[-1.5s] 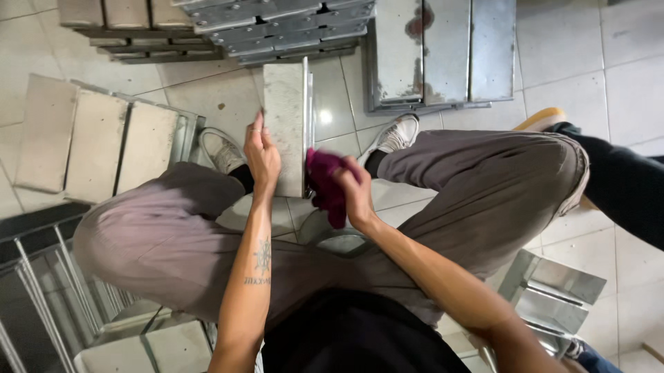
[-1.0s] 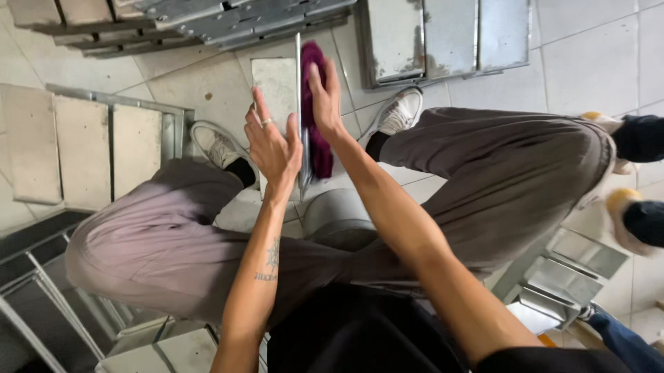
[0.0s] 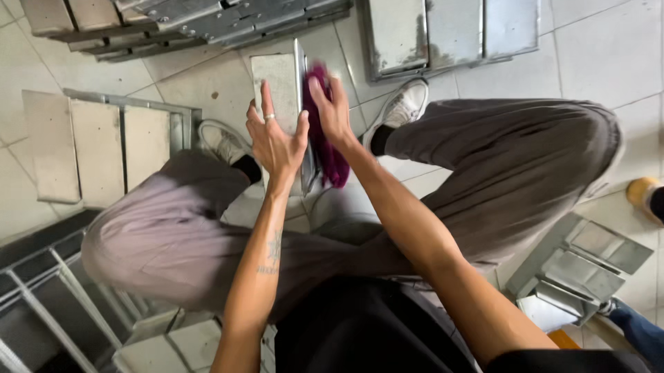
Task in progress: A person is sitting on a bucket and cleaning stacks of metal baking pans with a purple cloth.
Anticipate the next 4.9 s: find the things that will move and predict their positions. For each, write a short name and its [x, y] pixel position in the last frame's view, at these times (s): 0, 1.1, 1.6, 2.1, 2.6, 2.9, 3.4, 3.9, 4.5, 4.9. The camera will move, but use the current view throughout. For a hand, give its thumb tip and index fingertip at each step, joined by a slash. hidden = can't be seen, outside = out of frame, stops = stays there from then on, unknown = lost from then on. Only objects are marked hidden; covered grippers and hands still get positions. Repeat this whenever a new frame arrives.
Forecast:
metal three-section baking pan: [282, 119] [283, 124] [272, 121] [273, 128] [274, 126] [273, 124] [277, 119] [280, 116] [297, 130] [301, 132]
purple cloth: [325, 133] [313, 128] [299, 170] [305, 165] [303, 163] [313, 165] [306, 152] [319, 88] [341, 125] [343, 109]
left hand: [309, 119]/[263, 89] [295, 128]/[263, 90] [267, 122]/[236, 91] [276, 123]/[242, 95] [276, 122]/[241, 92] [275, 124]/[243, 94] [291, 127]/[245, 91] [291, 122]/[255, 81] [297, 145]/[275, 94] [301, 144]/[277, 96]
right hand: [309, 82]/[317, 72] [301, 127]/[315, 100] [284, 178]/[293, 176] [294, 161]/[306, 166] [284, 169]/[296, 174] [294, 154]/[301, 153] [277, 154]/[288, 137] [293, 103]/[302, 84] [327, 112]/[334, 111] [342, 77]/[350, 70]

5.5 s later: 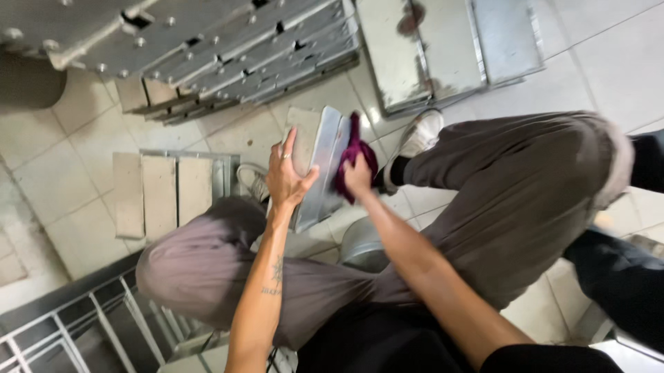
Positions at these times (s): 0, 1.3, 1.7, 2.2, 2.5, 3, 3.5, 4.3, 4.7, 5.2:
metal three-section baking pan: [313, 166] [301, 162] [299, 161] [301, 168] [300, 160] stops
purple cloth: [354, 161] [344, 165] [325, 140] [325, 156] [330, 148] [317, 151] [320, 137] [329, 159] [328, 182] [328, 200]
left hand: [318, 176]/[293, 136] [302, 169]/[275, 135] [311, 168]/[282, 134] [289, 164]/[280, 141] [298, 158]/[287, 133] [293, 156]/[283, 132] [293, 155]/[285, 132] [284, 157]/[276, 136] stops
right hand: [343, 155]/[359, 145] [322, 177]/[339, 161] [317, 122]/[332, 108] [316, 164]/[320, 146] [324, 124]/[349, 110] [302, 169]/[319, 147] [303, 150]/[325, 129] [319, 169]/[331, 150] [314, 211]/[320, 187] [325, 211]/[325, 205]

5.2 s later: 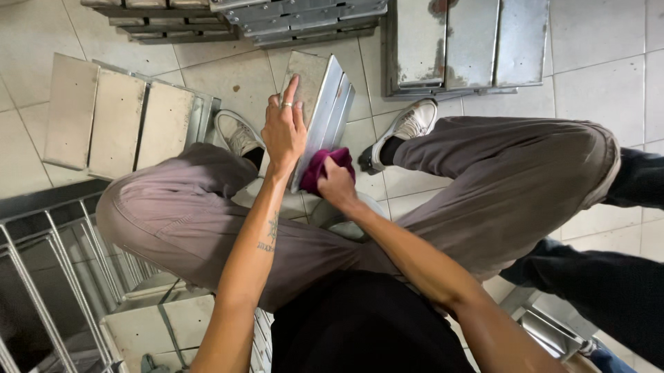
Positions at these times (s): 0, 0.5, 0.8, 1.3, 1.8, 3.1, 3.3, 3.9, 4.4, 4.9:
metal three-section baking pan: [313, 119] [316, 115] [317, 117] [317, 117] [319, 119] [320, 114] [326, 113] stops
purple cloth: [325, 169] [323, 166] [340, 119] [347, 111] [351, 115] [356, 130] [355, 135] [352, 139] stops
left hand: [299, 111]/[297, 84] [325, 117]/[301, 85] [325, 118]/[299, 84] [326, 122]/[299, 86] [324, 124]/[299, 85] [326, 120]/[298, 86] [330, 120]/[303, 88] [334, 123]/[308, 89] [335, 121]/[310, 87] [343, 125]/[320, 91]
right hand: [321, 179]/[320, 174] [319, 174]/[319, 171] [333, 122]/[333, 112] [334, 122]/[341, 107] [342, 124]/[348, 115] [343, 141]/[341, 136] [350, 116]/[351, 122] [350, 139]/[346, 141] [341, 168]/[340, 169] [358, 136]/[355, 135]

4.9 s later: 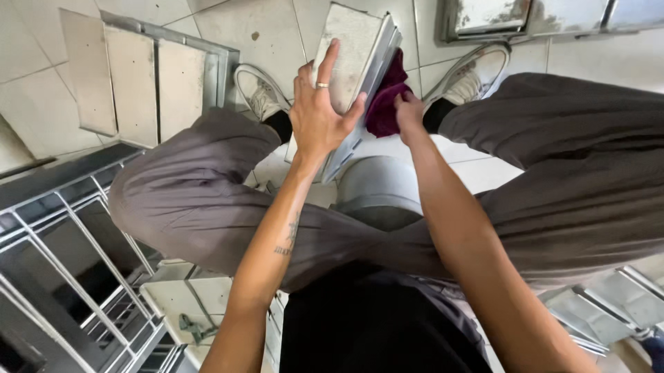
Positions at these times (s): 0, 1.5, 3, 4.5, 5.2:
purple cloth: [387, 98] [368, 116] [380, 117] [409, 107] [407, 105]
left hand: [365, 99]/[335, 52] [356, 96]/[323, 44] [374, 97]/[333, 42] [382, 98]/[344, 46] [383, 95]/[343, 46]
right hand: [396, 92]/[393, 89] [356, 135]/[355, 134] [384, 85]/[387, 91] [389, 108]/[386, 92] [408, 84]/[409, 82]

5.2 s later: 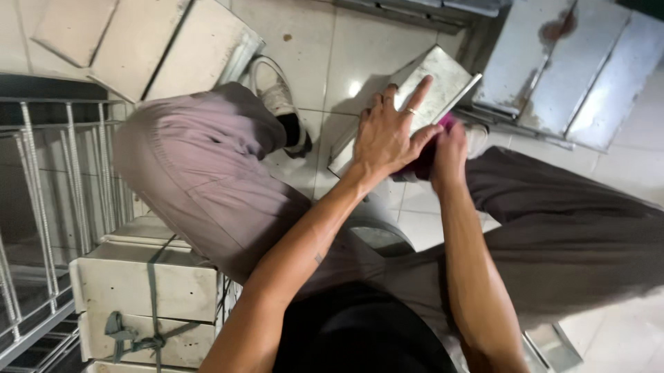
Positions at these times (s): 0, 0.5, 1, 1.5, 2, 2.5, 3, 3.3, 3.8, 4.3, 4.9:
metal three-section baking pan: [407, 116] [408, 115] [412, 114] [408, 124] [408, 122] [409, 108] [387, 109] [379, 109] [380, 106] [376, 102] [372, 104]
purple cloth: [428, 151] [452, 117] [449, 105] [451, 117] [539, 121] [559, 121] [443, 147] [403, 144] [405, 134] [410, 119] [397, 103]
left hand: [441, 133]/[428, 81] [425, 123]/[429, 83] [424, 121]/[430, 83] [426, 130]/[435, 90] [405, 153]/[440, 92] [383, 140]/[442, 134] [375, 89]/[359, 60] [368, 84]/[357, 57] [367, 80]/[357, 55] [365, 78]/[353, 51] [367, 58]/[350, 33]
right hand: [436, 135]/[435, 134] [466, 98]/[477, 95] [429, 125]/[447, 125] [448, 114]/[456, 120] [595, 97]/[580, 101] [586, 96]/[575, 102] [431, 150]/[438, 136] [385, 139]/[399, 129] [392, 143]/[397, 142] [384, 157]/[396, 158] [382, 142]/[393, 139]

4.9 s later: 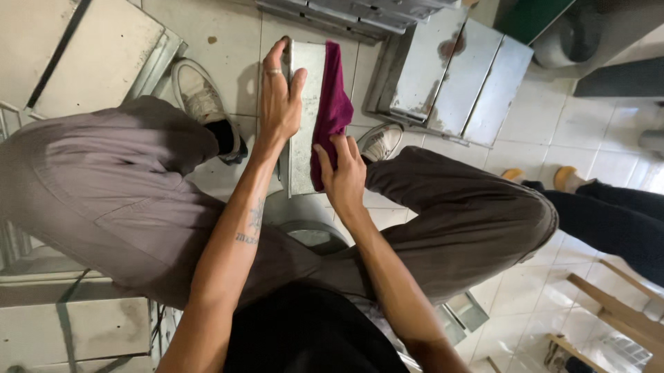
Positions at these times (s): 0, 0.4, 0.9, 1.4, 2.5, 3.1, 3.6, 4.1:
purple cloth: [331, 116] [332, 113] [431, 144] [326, 156] [323, 136] [324, 145] [311, 156] [323, 156]
left hand: [301, 73]/[283, 47] [299, 59]/[312, 46] [299, 62]/[312, 47] [298, 64]/[305, 45] [293, 55]/[304, 50] [299, 58]/[309, 53] [298, 56]/[306, 54] [305, 59]/[311, 53]
right hand: [319, 152]/[329, 149] [323, 141]/[336, 137] [469, 158]/[473, 155] [332, 163]/[343, 140] [309, 162]/[321, 149] [307, 170]/[318, 155] [312, 166]/[307, 144] [318, 144]/[317, 123]

